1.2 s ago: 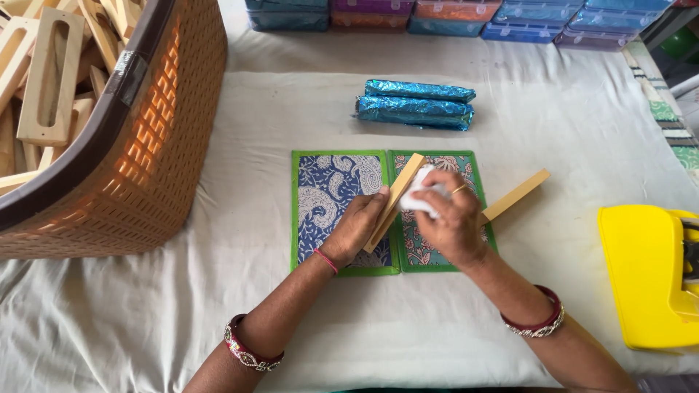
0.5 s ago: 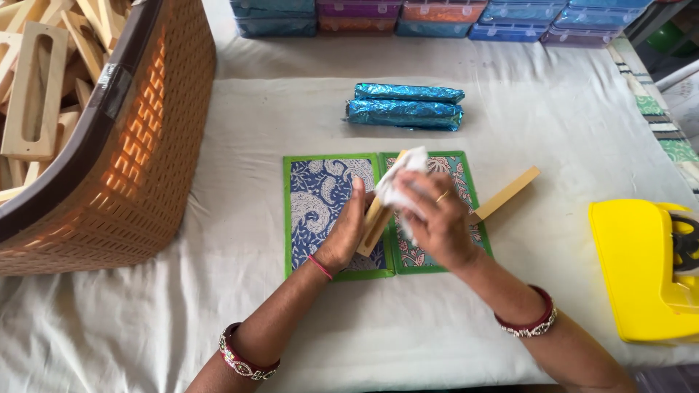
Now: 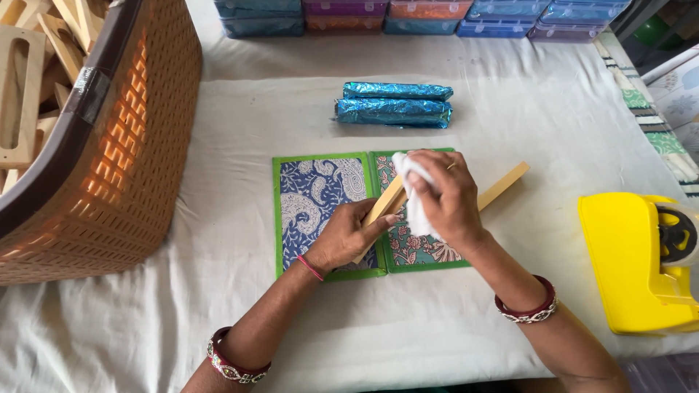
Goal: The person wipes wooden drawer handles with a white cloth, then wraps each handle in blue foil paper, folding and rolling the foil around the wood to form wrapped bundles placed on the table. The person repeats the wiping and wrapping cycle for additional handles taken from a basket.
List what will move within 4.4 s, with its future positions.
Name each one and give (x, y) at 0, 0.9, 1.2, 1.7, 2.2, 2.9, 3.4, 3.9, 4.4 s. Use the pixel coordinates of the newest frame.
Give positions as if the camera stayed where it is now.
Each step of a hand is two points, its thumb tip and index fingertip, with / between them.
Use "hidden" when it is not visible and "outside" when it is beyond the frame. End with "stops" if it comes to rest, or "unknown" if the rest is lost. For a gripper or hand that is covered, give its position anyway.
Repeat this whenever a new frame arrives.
slotted wooden drawer handle: (383, 207) (371, 212) (350, 192) (350, 188) (370, 202) (377, 208) (361, 199) (359, 199) (371, 215)
white cloth: (416, 194) (389, 208) (358, 250) (354, 245) (400, 184) (431, 185) (376, 207) (364, 223) (410, 198)
left hand: (394, 215)/(386, 217) (370, 193)/(378, 184) (337, 176)/(357, 182) (332, 171)/(362, 173) (359, 186)/(373, 217) (391, 213)/(379, 198) (352, 182)/(369, 194) (349, 178)/(366, 185) (386, 217)/(388, 200)
right hand: (413, 177)/(412, 159) (391, 196)/(395, 164) (355, 250)/(348, 219) (355, 263)/(339, 259) (410, 192)/(395, 173) (434, 169)/(428, 146) (377, 217)/(367, 193) (375, 240)/(358, 230) (406, 185)/(400, 163)

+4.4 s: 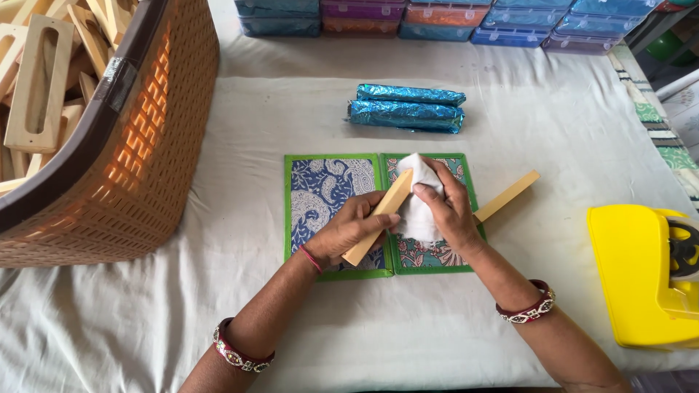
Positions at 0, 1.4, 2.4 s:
slotted wooden drawer handle: (381, 214) (390, 206) (329, 163)
left hand: (397, 216)/(398, 200) (375, 182)/(377, 226) (338, 161)/(333, 166)
right hand: (417, 186)/(413, 164) (407, 210)/(403, 207) (418, 181)/(423, 164)

